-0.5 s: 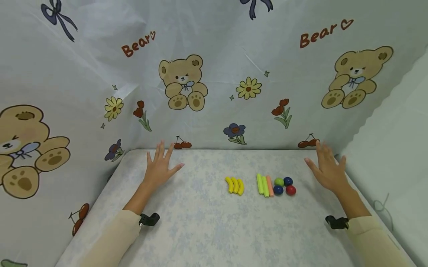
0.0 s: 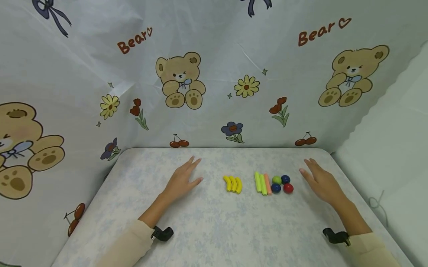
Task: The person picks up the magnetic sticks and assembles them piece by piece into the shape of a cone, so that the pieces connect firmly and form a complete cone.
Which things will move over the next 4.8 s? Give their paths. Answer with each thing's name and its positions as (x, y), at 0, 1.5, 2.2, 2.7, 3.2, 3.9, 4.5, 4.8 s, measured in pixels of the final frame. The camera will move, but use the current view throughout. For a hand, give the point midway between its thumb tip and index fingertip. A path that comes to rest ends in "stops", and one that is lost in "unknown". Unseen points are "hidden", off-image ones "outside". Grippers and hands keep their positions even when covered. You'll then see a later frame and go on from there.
yellow curved magnetic stick: (228, 183) (228, 188) (226, 195) (220, 197) (217, 197) (220, 199) (222, 202) (219, 208)
red magnetic ball: (288, 188) (288, 188) (288, 192) (285, 191) (267, 197) (246, 202) (234, 204) (233, 205)
left hand: (204, 169) (231, 184) (229, 196) (224, 198) (222, 200) (224, 203) (226, 206) (225, 207)
right hand: (307, 166) (293, 192) (293, 195) (289, 195) (271, 199) (249, 205) (238, 207) (236, 209)

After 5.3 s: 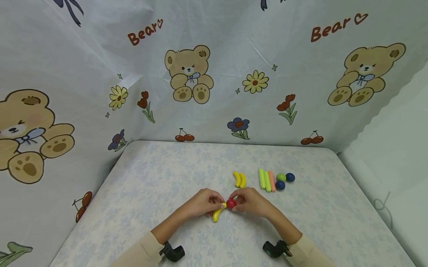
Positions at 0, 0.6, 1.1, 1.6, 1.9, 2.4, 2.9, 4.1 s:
yellow curved magnetic stick: (243, 180) (243, 180) (243, 180) (243, 180) (243, 180) (243, 180) (244, 181) (242, 195)
red magnetic ball: (231, 204) (228, 201) (224, 197) stops
right hand: (234, 206) (233, 202) (243, 187) (248, 181) (249, 180) (247, 179) (246, 181) (244, 196)

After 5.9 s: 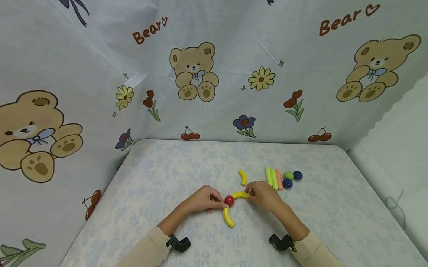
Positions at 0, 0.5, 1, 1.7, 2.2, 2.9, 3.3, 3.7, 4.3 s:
dark blue magnetic ball: (298, 175) (298, 175) (298, 175) (298, 175) (298, 175) (297, 174) (298, 172) (289, 170) (274, 186)
left hand: (229, 208) (227, 211) (226, 197) (228, 200) stops
right hand: (249, 199) (248, 198) (244, 199) (265, 176) (298, 167) (300, 175) (301, 172) (292, 170) (277, 187)

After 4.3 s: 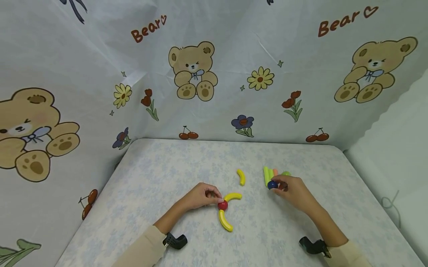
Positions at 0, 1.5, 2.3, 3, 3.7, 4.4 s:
dark blue magnetic ball: (272, 185) (246, 198) (244, 195) (240, 193) stops
right hand: (276, 187) (247, 201) (247, 196) (244, 194) (249, 175) (245, 176)

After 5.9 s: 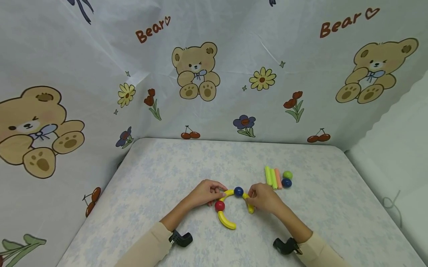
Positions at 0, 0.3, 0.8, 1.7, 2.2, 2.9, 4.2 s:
yellow curved magnetic stick: (225, 222) (225, 222) (232, 223) (243, 225) (243, 225) (241, 224) (249, 209)
yellow curved magnetic stick: (227, 194) (226, 193) (224, 196) (224, 204) (224, 204) (222, 204) (228, 219)
yellow curved magnetic stick: (249, 202) (249, 200) (248, 196) (245, 193) (245, 193) (242, 191) (228, 194)
red magnetic ball: (219, 206) (219, 206) (223, 209) (229, 217) (229, 217) (229, 217) (243, 221)
dark blue magnetic ball: (239, 191) (238, 191) (236, 189) (231, 191) (231, 191) (227, 193) (221, 204)
left hand: (229, 194) (229, 194) (229, 193) (226, 193) (239, 185) (242, 191) (231, 195)
right hand: (250, 202) (250, 200) (247, 195) (250, 192) (249, 221) (243, 231) (247, 215)

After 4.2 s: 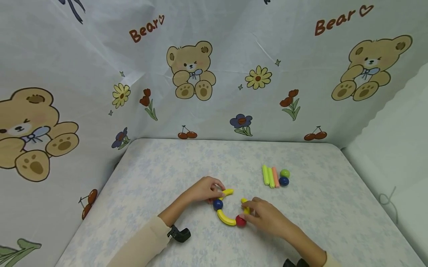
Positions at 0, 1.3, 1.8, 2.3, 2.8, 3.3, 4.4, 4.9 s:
dark blue magnetic ball: (284, 181) (284, 181) (283, 180) (284, 183) (282, 183) (263, 184) (234, 193) (233, 193)
right hand: (244, 215) (260, 193) (285, 179) (288, 184) (285, 185) (267, 186) (237, 194) (235, 194)

